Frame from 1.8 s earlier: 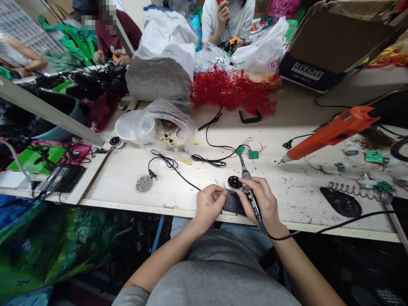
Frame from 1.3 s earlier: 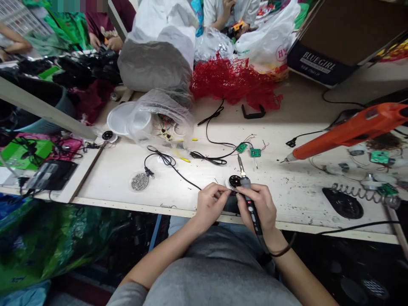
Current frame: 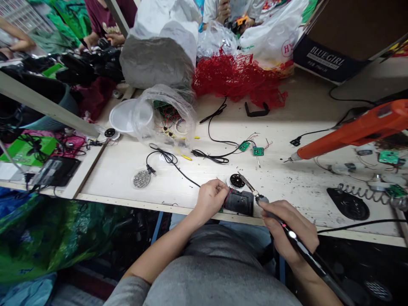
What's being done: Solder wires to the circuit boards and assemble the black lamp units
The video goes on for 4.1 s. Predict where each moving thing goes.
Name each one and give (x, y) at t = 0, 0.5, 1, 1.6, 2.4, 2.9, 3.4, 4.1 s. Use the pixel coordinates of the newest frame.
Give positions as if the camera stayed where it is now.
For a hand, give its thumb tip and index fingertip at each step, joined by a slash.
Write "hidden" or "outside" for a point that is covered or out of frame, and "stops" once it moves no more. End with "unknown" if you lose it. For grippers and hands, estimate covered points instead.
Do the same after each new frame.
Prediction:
soldering iron: (288, 231) (276, 208) (252, 212) (251, 212) (253, 210) (302, 228) (297, 223) (292, 220)
left hand: (225, 189)/(227, 192) (234, 192)/(235, 196) (235, 212)/(240, 209) (232, 201)/(238, 199) (229, 193)/(230, 197) stops
right hand: (265, 214)/(258, 205) (259, 201)/(259, 182) (242, 213)/(243, 193) (240, 210)/(243, 193) (241, 208)/(246, 191) (279, 214)/(276, 202) (269, 206)/(263, 205) (266, 203)/(261, 202)

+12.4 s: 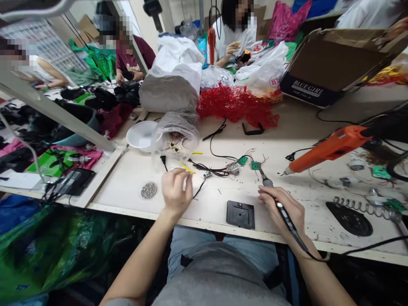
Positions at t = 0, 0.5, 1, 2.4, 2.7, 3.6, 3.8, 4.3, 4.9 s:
soldering iron: (279, 206) (247, 174) (253, 185) (266, 234) (267, 238) (266, 234) stops
round black and white lamp unit: (234, 168) (233, 168) (237, 174) (243, 213) stops
black power cord with plug: (170, 176) (168, 189) stops
small green circuit board: (208, 174) (210, 180) (212, 186) hidden hidden (212, 216) (212, 216) (212, 216) hidden
left hand: (189, 174)/(189, 174) (204, 179)/(206, 177) (207, 183)/(205, 181) (232, 217)/(232, 218) (230, 219)/(232, 220) (199, 204)/(204, 202) (197, 208)/(204, 202) (201, 209)/(207, 203) (226, 218)/(230, 215)
right hand: (262, 193)/(258, 189) (241, 167)/(235, 163) (245, 178)/(239, 174) (254, 226)/(250, 222) (250, 226)/(250, 225) (248, 224)/(252, 219) (247, 225)/(251, 219) (246, 224)/(250, 217) (247, 222)/(249, 215)

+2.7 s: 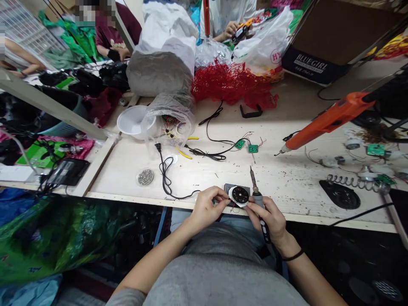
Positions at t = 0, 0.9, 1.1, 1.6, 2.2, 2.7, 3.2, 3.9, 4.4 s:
soldering iron: (261, 214) (261, 211) (261, 211) (260, 212) (260, 210) (260, 211) (260, 211) (298, 267) (294, 259)
left hand: (227, 199)/(228, 200) (196, 188)/(201, 185) (194, 192)/(201, 186) (198, 192)/(204, 186) (222, 199)/(226, 196) (226, 203)/(229, 206) (231, 202)/(232, 203) (231, 204)/(235, 205) (230, 204)/(235, 205)
right hand: (246, 205)/(246, 204) (243, 203)/(247, 198) (243, 204)/(246, 198) (242, 203)/(246, 196) (243, 201)/(245, 194) (243, 202)/(245, 195) (245, 202)/(247, 195) (274, 249)/(265, 239) (268, 237)/(259, 228)

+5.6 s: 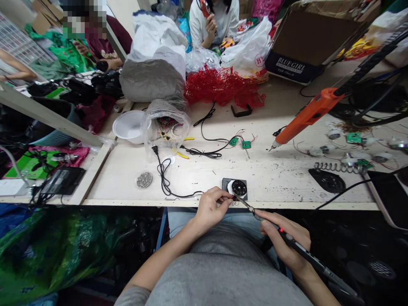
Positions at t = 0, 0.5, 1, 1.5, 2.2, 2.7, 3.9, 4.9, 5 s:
soldering iron: (287, 236) (285, 237) (282, 238) (289, 245) (321, 238) (352, 250) (303, 258) (306, 246) (307, 245)
black power cord with plug: (204, 153) (204, 153) (204, 153) (204, 153) (204, 153) (197, 149) (194, 167) stops
left hand: (229, 199)/(233, 199) (229, 199)/(233, 200) (229, 200)/(232, 204) (226, 202)/(229, 206) (233, 148)/(234, 149) (260, 125)/(254, 127) (218, 197)/(215, 201) (230, 197)/(224, 204) (230, 197)/(223, 202)
right hand: (263, 220)/(254, 212) (262, 220)/(254, 215) (259, 220)/(251, 215) (263, 226)/(253, 220) (301, 224)/(295, 215) (330, 233)/(318, 225) (281, 239)/(272, 232) unknown

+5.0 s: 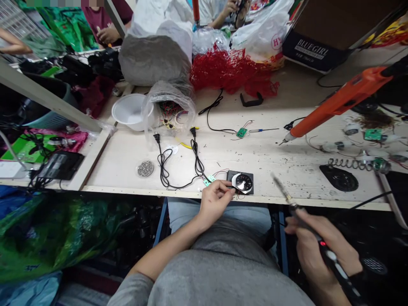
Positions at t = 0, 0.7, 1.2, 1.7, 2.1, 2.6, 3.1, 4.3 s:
soldering iron: (320, 243) (265, 175) (260, 165) (271, 172) (301, 197) (293, 192) (291, 190) (291, 189)
round black and white lamp unit: (243, 182) (241, 169) (238, 164) stops
left hand: (236, 189)/(227, 195) (234, 177)/(229, 182) (231, 179)/(229, 183) (230, 174)/(227, 178) (232, 171)/(230, 176) (231, 173)/(231, 178) (233, 174)/(232, 179) (235, 174)/(234, 180)
right hand: (288, 214)/(288, 203) (253, 166)/(249, 160) (248, 161)/(243, 152) (259, 165)/(256, 162) (282, 188)/(272, 182) (268, 182)/(260, 181) (267, 180)/(259, 180) (266, 179)/(259, 179)

